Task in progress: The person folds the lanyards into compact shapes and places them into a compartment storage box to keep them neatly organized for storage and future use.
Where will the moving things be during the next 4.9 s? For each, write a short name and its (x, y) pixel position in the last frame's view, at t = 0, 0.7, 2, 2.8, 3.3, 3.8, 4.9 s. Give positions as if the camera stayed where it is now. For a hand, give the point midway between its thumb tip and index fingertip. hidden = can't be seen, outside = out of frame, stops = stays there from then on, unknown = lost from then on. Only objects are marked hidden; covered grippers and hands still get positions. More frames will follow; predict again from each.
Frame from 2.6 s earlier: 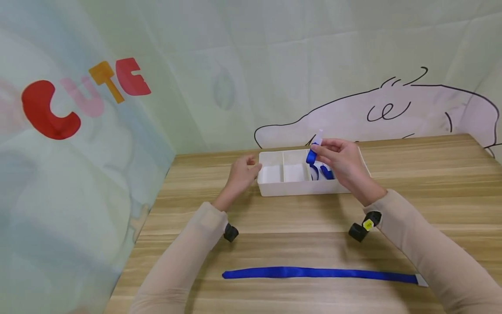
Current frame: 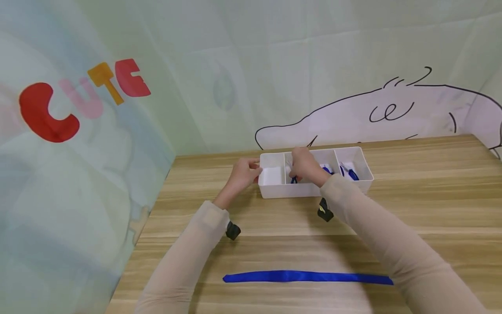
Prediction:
left hand: (253, 164) (253, 164) (253, 164) (251, 162) (256, 179) (262, 219) (244, 264)
right hand: (282, 171) (284, 167) (286, 163) (291, 169) (301, 186) (331, 217) (385, 267)

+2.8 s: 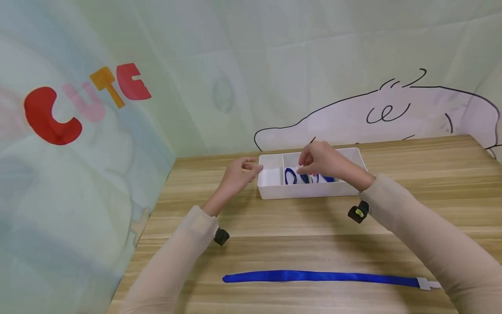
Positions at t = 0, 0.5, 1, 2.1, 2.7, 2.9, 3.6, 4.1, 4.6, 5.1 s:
left hand: (250, 163) (255, 180) (261, 220) (243, 263) (232, 269) (231, 269) (228, 271) (228, 272) (224, 274) (221, 276)
right hand: (289, 170) (299, 187) (328, 216) (382, 266) (395, 276) (397, 276) (399, 275) (405, 278) (410, 279) (409, 280)

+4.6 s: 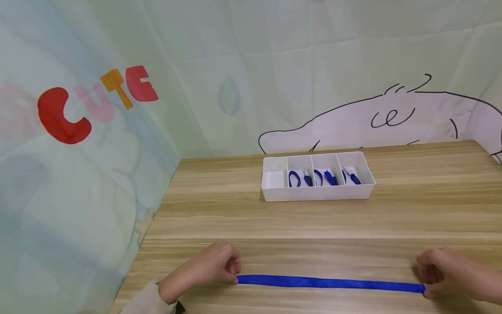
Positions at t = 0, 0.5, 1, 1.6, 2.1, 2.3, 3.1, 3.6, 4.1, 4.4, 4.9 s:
blue lanyard with white clip: (331, 283) (331, 284) (331, 284) (329, 277) (327, 269) (326, 266) (324, 243) (324, 232) (321, 224) (320, 221) (322, 215)
left hand: (227, 275) (225, 277) (224, 278) (222, 274) (221, 263) (220, 257) (218, 236) (219, 227) (216, 225) (216, 223) (217, 218)
right hand: (415, 285) (414, 286) (414, 287) (414, 282) (414, 273) (413, 269) (408, 247) (406, 232) (401, 219) (403, 215) (404, 212)

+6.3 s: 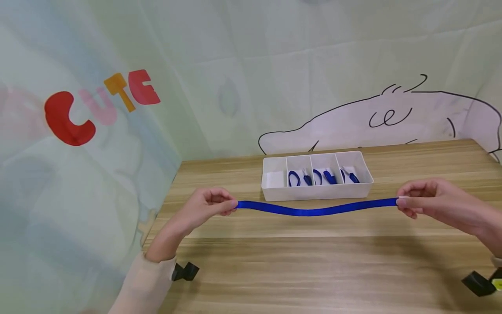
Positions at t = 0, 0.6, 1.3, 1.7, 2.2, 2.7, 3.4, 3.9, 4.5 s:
blue lanyard with white clip: (316, 212) (313, 217) (309, 224) (308, 224) (305, 224) (303, 219) (308, 207) (306, 203) (306, 199)
left hand: (227, 202) (236, 196) (253, 193) (265, 192) (276, 190) (285, 188) (290, 187) (293, 185) (294, 184)
right hand: (386, 202) (369, 199) (347, 200) (334, 197) (318, 195) (307, 191) (299, 190) (296, 187) (297, 185)

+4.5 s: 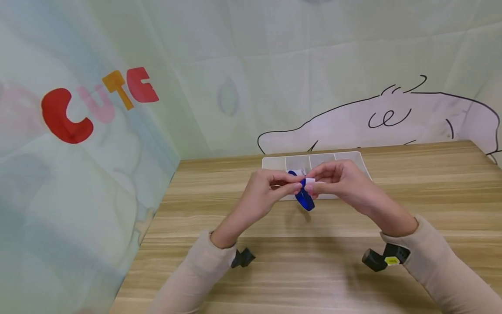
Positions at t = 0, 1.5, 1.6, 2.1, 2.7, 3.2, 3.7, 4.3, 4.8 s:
left hand: (293, 184) (295, 182) (296, 182) (297, 182) (296, 180) (300, 184) (298, 188) (293, 196) (282, 196)
right hand: (296, 185) (295, 181) (295, 182) (296, 182) (299, 181) (302, 178) (311, 177) (326, 182) (339, 185)

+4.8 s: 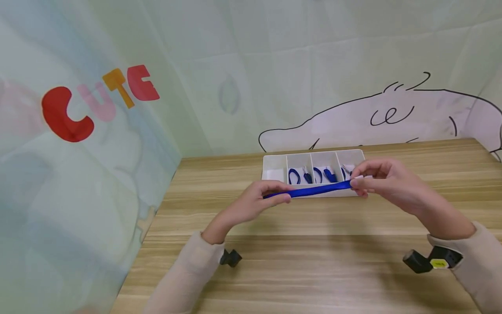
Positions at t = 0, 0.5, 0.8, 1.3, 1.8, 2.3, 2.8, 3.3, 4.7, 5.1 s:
blue lanyard with white clip: (313, 190) (319, 190) (320, 188) (320, 187) (319, 186) (319, 185) (319, 183) (318, 184) (314, 182) (312, 180)
left hand: (283, 194) (274, 191) (268, 188) (264, 187) (264, 187) (264, 185) (269, 183) (274, 183) (298, 184) (299, 184)
right hand: (341, 183) (350, 186) (352, 186) (355, 185) (354, 185) (351, 183) (347, 183) (340, 182) (310, 183) (306, 182)

